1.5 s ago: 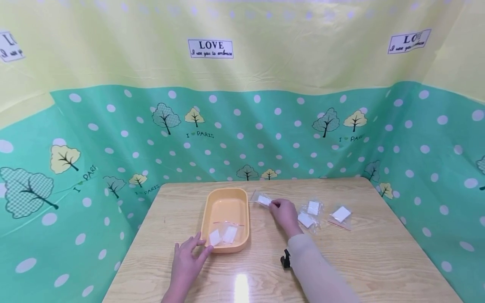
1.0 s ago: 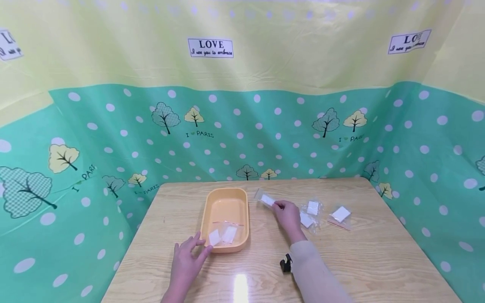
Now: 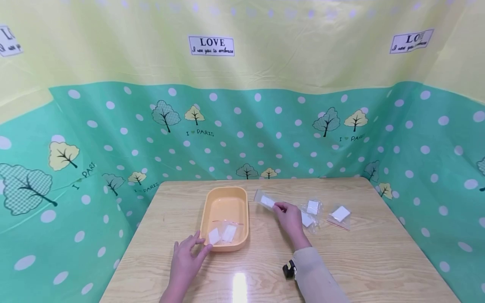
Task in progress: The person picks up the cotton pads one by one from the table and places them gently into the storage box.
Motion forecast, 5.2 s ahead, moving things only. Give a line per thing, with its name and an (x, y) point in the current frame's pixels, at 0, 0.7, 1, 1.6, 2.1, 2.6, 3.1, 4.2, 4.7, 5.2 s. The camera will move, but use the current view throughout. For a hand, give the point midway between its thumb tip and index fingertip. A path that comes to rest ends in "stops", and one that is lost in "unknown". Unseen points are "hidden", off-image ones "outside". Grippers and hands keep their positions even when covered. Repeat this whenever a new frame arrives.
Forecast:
white cotton pad in clear bag: (266, 201) (264, 200) (263, 199) (260, 198) (255, 199) (247, 204) (238, 212) (224, 224) stops
right hand: (272, 207) (270, 207) (269, 205) (266, 204) (261, 205) (253, 208) (245, 214) (230, 226) stops

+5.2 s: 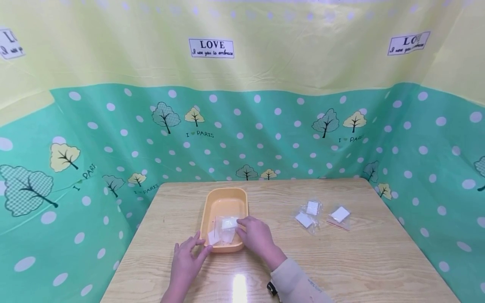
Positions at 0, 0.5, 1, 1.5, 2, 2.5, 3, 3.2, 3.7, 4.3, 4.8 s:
white cotton pad in clear bag: (305, 220) (305, 220) (305, 220) (305, 220) (305, 220) (305, 220) (304, 216) (301, 216) (286, 221) (267, 215) (253, 215)
right hand: (233, 227) (232, 229) (235, 224) (256, 213) (291, 212) (306, 218) (303, 223) (299, 222) (283, 210) (269, 206) (255, 206)

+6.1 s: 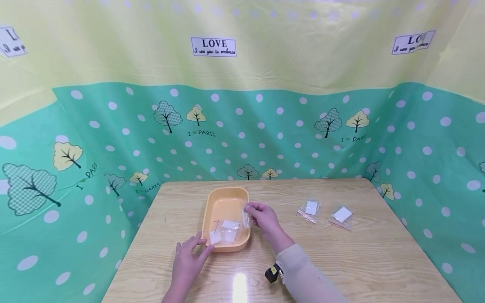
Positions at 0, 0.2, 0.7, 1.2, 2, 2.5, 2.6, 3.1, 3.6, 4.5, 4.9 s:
white cotton pad in clear bag: (343, 215) (343, 215) (343, 215) (343, 215) (343, 215) (343, 215) (343, 215) (343, 215) (341, 213) (333, 211) (328, 209)
right hand: (243, 207) (243, 209) (243, 210) (246, 210) (269, 213) (298, 213) (309, 212) (338, 217) (338, 221) (333, 213) (329, 206)

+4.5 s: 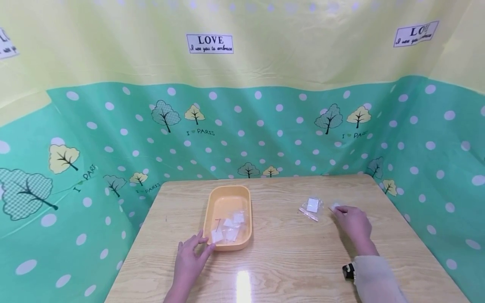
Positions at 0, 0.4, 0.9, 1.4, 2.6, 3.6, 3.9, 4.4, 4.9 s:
white cotton pad in clear bag: (335, 210) (329, 208) (317, 205) (291, 202) (236, 203) (220, 222) stops
right hand: (335, 211) (331, 204) (317, 201) (289, 199) (233, 208) (219, 220) (220, 221) (224, 220) (229, 219)

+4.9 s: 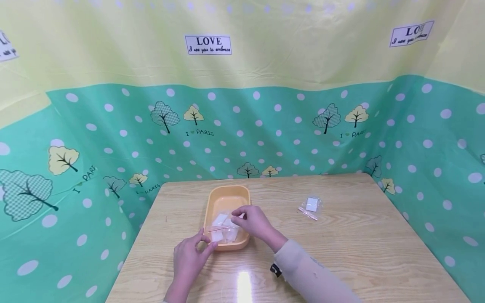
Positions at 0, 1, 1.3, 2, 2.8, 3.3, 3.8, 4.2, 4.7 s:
right hand: (228, 219) (257, 210) (272, 209) (310, 203) (334, 207) (349, 205) (319, 210) (314, 213) (313, 216)

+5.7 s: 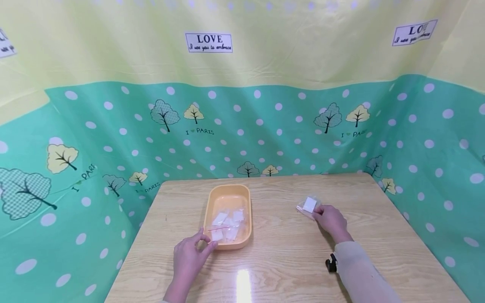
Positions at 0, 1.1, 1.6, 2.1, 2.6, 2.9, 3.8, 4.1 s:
white cotton pad in clear bag: (309, 205) (306, 201) (294, 195) (280, 197) (266, 202) (258, 206) (244, 213) (241, 215)
right hand: (314, 217) (310, 210) (299, 204) (285, 205) (271, 211) (263, 214) (249, 219) (246, 220)

